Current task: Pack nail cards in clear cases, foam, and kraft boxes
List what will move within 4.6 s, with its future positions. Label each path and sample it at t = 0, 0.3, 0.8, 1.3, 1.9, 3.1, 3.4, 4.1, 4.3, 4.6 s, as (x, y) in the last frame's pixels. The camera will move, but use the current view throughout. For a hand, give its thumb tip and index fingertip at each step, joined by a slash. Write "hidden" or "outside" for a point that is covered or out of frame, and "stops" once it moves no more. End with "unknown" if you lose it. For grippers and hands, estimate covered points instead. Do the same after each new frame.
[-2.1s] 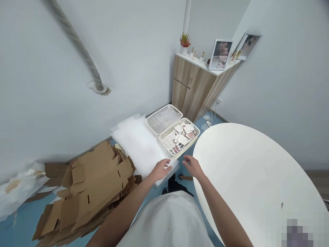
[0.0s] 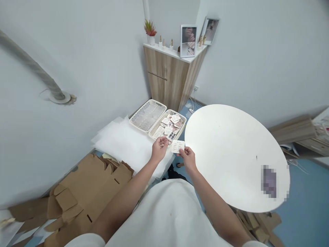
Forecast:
white card with pink nails: (178, 146) (190, 155) (211, 163) (226, 164) (229, 164) (198, 145) (192, 146) (194, 143) (194, 141) (194, 135)
left hand: (169, 142)/(168, 139) (189, 167)/(189, 157) (212, 164)/(213, 165) (226, 161)/(224, 160) (231, 159)/(230, 159) (195, 149)/(196, 140) (190, 149)/(191, 141) (190, 153)/(191, 147) (190, 150)/(191, 144) (191, 144)/(191, 138)
right hand: (181, 149)/(181, 150) (192, 161)/(193, 162) (207, 176)/(210, 166) (230, 174)/(237, 162) (232, 173)/(235, 159) (199, 152)/(202, 142) (194, 152)/(196, 144) (193, 155)/(195, 149) (193, 152)/(194, 146) (192, 145)/(193, 141)

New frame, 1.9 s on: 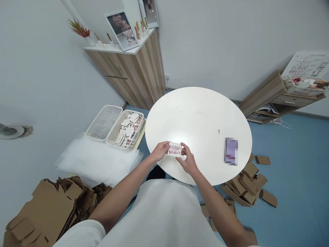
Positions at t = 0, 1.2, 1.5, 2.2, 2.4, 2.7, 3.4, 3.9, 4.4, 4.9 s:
white card with pink nails: (175, 150) (154, 138) (154, 140) (154, 137) (154, 134) (154, 129) stops
left hand: (172, 145)/(175, 144) (151, 143)/(153, 133) (151, 144)/(153, 135) (150, 148)/(152, 142) (150, 145)/(152, 139) (150, 139)/(151, 133) (150, 138)/(151, 131) (148, 142)/(148, 134) (146, 158)/(143, 149) (135, 176)/(136, 168)
right hand: (178, 158)/(181, 143) (156, 144)/(158, 133) (156, 145)/(158, 136) (154, 149)/(156, 142) (154, 145)/(155, 139) (153, 139)/(155, 134) (153, 139)/(155, 133) (155, 143)/(156, 135) (159, 157)/(157, 146) (151, 169)/(147, 164)

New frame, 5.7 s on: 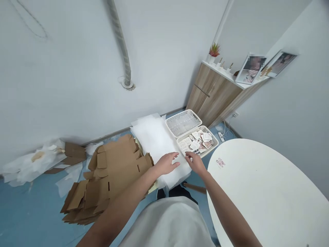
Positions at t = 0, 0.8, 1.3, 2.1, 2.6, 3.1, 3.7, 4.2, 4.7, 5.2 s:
clear plastic hinged case: hidden hidden (182, 127) (201, 171) (255, 221) outside outside (277, 238) (274, 238) (282, 240)
left hand: (179, 162)/(180, 154) (182, 134)/(181, 128) (181, 134)/(180, 129) (197, 171)/(195, 166) (247, 216)/(242, 208) outside (294, 240)/(284, 236) (278, 229)/(271, 228) (265, 245)/(273, 219) (269, 244)/(279, 222)
right hand: (186, 157)/(184, 153) (183, 132)/(184, 128) (183, 131)/(184, 129) (210, 179)/(205, 173) (262, 239)/(258, 225) outside outside outside/(282, 246) outside/(279, 245) outside/(297, 246)

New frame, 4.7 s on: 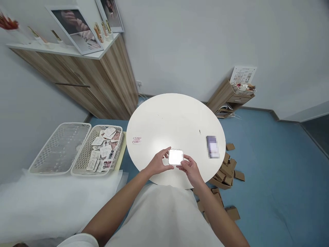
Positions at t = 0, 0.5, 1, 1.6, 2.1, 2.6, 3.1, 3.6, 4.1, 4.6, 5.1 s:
clear plastic hinged case: (176, 157) (176, 155) (178, 160) (178, 160) (179, 159) (179, 158) (179, 158) (180, 156) (181, 149) stops
left hand: (173, 168)/(171, 147) (173, 166)/(172, 145) (175, 172)/(174, 153) (172, 168)/(173, 155) (173, 173)/(174, 164) (175, 168)/(173, 160) (174, 166)/(174, 161) (175, 169)/(174, 163) (177, 162)/(178, 158) (177, 162)/(177, 157) (166, 162)/(164, 157)
right hand: (182, 161)/(182, 155) (181, 166)/(182, 149) (183, 172)/(184, 156) (184, 169)/(185, 155) (188, 155)/(184, 158) (187, 165)/(186, 161) (186, 167)/(184, 161) (187, 169)/(184, 163) (187, 161)/(184, 156) stops

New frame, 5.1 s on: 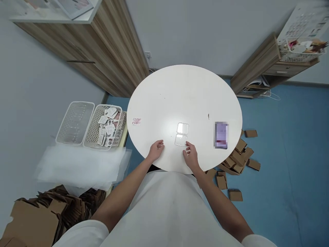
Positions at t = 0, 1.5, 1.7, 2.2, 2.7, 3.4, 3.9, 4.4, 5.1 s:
white card with pink nails: (136, 121) (137, 123) (144, 128) (177, 146) (181, 139) (181, 140) (177, 146) (178, 151) (169, 158)
clear plastic hinged case: (181, 134) (181, 134) (181, 134) (181, 134) (181, 134) (182, 134) (177, 141) (177, 144) (170, 150)
left hand: (163, 146)/(163, 141) (137, 128)/(135, 119) (144, 134)/(142, 123) (174, 151)/(174, 139) (178, 146)/(179, 135) (177, 145)/(174, 136) (175, 146)/(171, 144) (171, 150)/(171, 147) (163, 155)/(163, 149)
right hand: (184, 151)/(186, 142) (142, 129)/(143, 119) (150, 134)/(151, 123) (180, 152)/(181, 141) (184, 146)/(185, 137) (185, 146)/(187, 135) (183, 150)/(182, 140) (183, 152)/(183, 142) (177, 146)/(177, 138)

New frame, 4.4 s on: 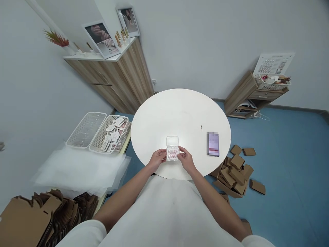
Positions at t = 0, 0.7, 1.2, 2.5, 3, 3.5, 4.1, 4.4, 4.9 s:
white card with pink nails: (173, 154) (166, 159) (163, 158) (169, 153) (157, 147) (141, 140) (138, 131) stops
clear plastic hinged case: (173, 148) (166, 152) (164, 155) (169, 153) (157, 146) (141, 140) (139, 131) stops
left hand: (167, 153)/(167, 152) (159, 157)/(160, 153) (158, 154)/(160, 150) (166, 156)/(166, 153) (152, 152)/(152, 147) (137, 143)/(137, 140) (134, 133)/(135, 130) (135, 134)/(135, 130) (134, 136)/(132, 132)
right hand: (178, 155)/(178, 147) (172, 148)/(172, 143) (173, 151)/(170, 147) (171, 155)/(174, 147) (161, 149)/(164, 144) (143, 146)/(148, 137) (138, 136)/(145, 130) (137, 135)/(145, 128) (135, 138)/(145, 130)

